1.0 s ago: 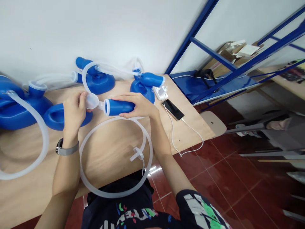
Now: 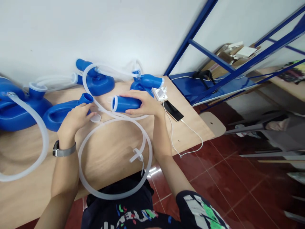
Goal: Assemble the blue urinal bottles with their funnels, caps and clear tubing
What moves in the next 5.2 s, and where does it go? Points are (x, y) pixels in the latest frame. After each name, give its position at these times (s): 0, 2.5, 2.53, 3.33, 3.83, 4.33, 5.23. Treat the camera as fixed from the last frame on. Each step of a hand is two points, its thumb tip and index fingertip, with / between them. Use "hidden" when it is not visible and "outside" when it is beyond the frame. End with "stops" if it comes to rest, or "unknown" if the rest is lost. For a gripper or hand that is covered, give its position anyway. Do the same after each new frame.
blue funnel receiver: (127, 104) (129, 106) (129, 106) (115, 105) (114, 107) (106, 103) (102, 107)
white plastic ring: (115, 104) (96, 118) (96, 118) hidden hidden hidden hidden
white plastic ring: (109, 100) hidden hidden (105, 103) (108, 107) (82, 102) (82, 107)
right hand: (125, 113)/(118, 96) (111, 107)/(111, 107) (111, 107)/(111, 107) (107, 100)/(104, 99) (101, 112)/(98, 87) (111, 117)/(108, 91) (108, 118)/(105, 94)

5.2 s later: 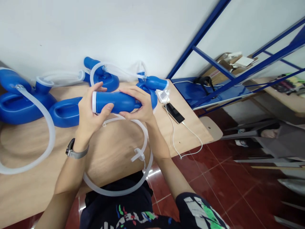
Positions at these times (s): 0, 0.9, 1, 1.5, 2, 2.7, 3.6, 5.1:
blue funnel receiver: (116, 102) (126, 100) (124, 102) stops
white plastic ring: hidden (102, 117) (102, 116) (102, 116) (101, 111) (104, 96) (97, 100) (97, 101)
left hand: (111, 104)/(105, 80) (100, 124)/(101, 118) (100, 125)/(101, 119) (99, 123)/(101, 121) (99, 116)/(105, 111) (94, 103)/(89, 93) (96, 106)/(94, 100) (98, 102)/(94, 103)
right hand: (118, 114)/(116, 91) (125, 103)/(125, 94) (124, 106)/(122, 96) (123, 108)/(118, 99) (108, 122)/(98, 106) (98, 92)/(99, 85) (85, 107)/(84, 87) unknown

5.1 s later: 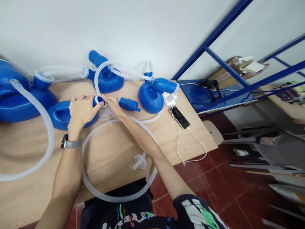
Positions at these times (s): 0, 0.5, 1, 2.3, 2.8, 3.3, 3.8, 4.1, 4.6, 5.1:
blue funnel receiver: (129, 104) (129, 104) (129, 104) (127, 103) (123, 99) (122, 106) (116, 100) (122, 85) (130, 91) (105, 82)
blue urinal bottle: (71, 114) (70, 114) (70, 110) (64, 119) stops
translucent cap with strap: (104, 114) (104, 114) (105, 104) (100, 98) (105, 96) (108, 107) (91, 96) (99, 87) (107, 109) (88, 91)
white plastic ring: (100, 101) (98, 98) (91, 93) (90, 92) (90, 92) (90, 92) hidden hidden hidden hidden
white plastic ring: hidden hidden hidden (117, 102) (105, 97) (109, 107) (93, 96) (101, 86) hidden hidden
left hand: (101, 102)/(96, 102) (96, 96)/(92, 101) (84, 98)/(77, 97) (107, 96)/(103, 89) (108, 96)/(108, 84) (128, 110)/(117, 91) (104, 90)/(101, 86) (96, 86)/(98, 79) (124, 118)/(114, 89) (90, 87)/(97, 92)

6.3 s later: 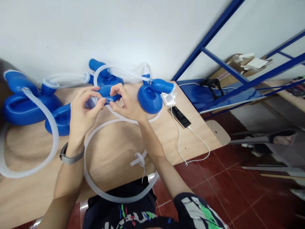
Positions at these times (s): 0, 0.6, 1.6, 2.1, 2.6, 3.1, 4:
blue funnel receiver: (107, 92) (107, 92) (109, 95) (108, 93) (110, 91) (109, 94) (114, 95)
translucent cap with strap: (92, 102) (93, 102) (95, 101) (95, 101) (97, 101) (96, 103) (102, 103)
left hand: (104, 99)/(102, 98) (105, 99)/(104, 98) (107, 100)/(105, 98) (106, 98)/(104, 98) (106, 96)/(103, 98) (104, 95)/(99, 99) (113, 105)/(109, 92)
right hand: (107, 105)/(108, 98) (110, 106)/(107, 98) (108, 104)/(110, 98) (108, 101)/(110, 97) (110, 103)/(110, 95) (110, 105)/(106, 97) (119, 91)/(111, 97)

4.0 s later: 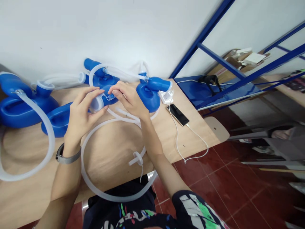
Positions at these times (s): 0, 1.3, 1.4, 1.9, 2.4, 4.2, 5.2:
blue funnel receiver: (109, 95) (115, 105) (114, 105) (124, 93) (125, 97) (122, 96) (122, 96)
blue urinal bottle: (62, 120) (62, 120) (62, 120) (62, 120) (72, 118) (76, 128) (94, 130)
translucent cap with strap: (96, 104) (101, 108) (100, 107) (112, 90) (117, 93) (117, 91) (117, 91)
white plastic ring: hidden (84, 97) (84, 97) (84, 97) (92, 98) (98, 108) (120, 106)
clear tubing with lid: (118, 199) (118, 199) (118, 199) (118, 199) (118, 199) (129, 180) (131, 164)
left hand: (108, 105)/(104, 92) (116, 114)/(108, 92) (115, 112)/(107, 92) (96, 103)/(89, 87) (86, 113)/(81, 106) (86, 126)/(80, 113) (107, 128)/(100, 111)
right hand: (113, 91)/(106, 97) (110, 88)/(111, 97) (110, 88)/(110, 97) (119, 89)/(120, 86) (124, 100)/(121, 93) (125, 101)/(120, 96) (113, 123)/(110, 92)

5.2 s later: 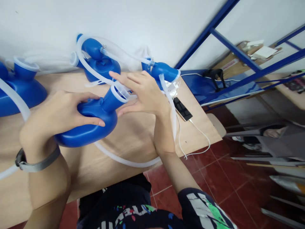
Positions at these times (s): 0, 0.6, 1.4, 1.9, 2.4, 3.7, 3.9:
blue urinal bottle: (87, 122) (112, 116) (84, 124) (85, 115) (103, 113) stops
white plastic ring: (120, 94) (135, 88) (117, 103) (120, 105) (137, 110) (136, 103) (135, 103)
clear tubing with lid: (132, 164) (132, 164) (127, 174) (127, 171) (129, 174) stops
left hand: (103, 120)/(95, 99) (125, 114)/(118, 96) (103, 118)/(103, 96) (105, 111)/(105, 93) (118, 110)/(120, 96) (115, 103)/(120, 99) (115, 103)/(121, 100)
right hand: (111, 114)/(108, 76) (120, 89)/(113, 68) (147, 85)/(150, 65) (152, 94)/(154, 81) (123, 104)/(118, 105) (123, 102)/(123, 103) (123, 103)/(123, 102)

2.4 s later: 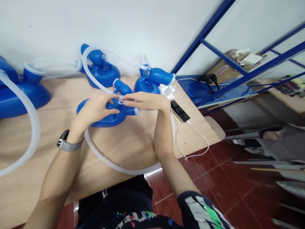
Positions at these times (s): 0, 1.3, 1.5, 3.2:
left hand: (118, 111)/(120, 98) (115, 104)/(120, 101) (115, 105)/(121, 102) (117, 110)/(122, 107)

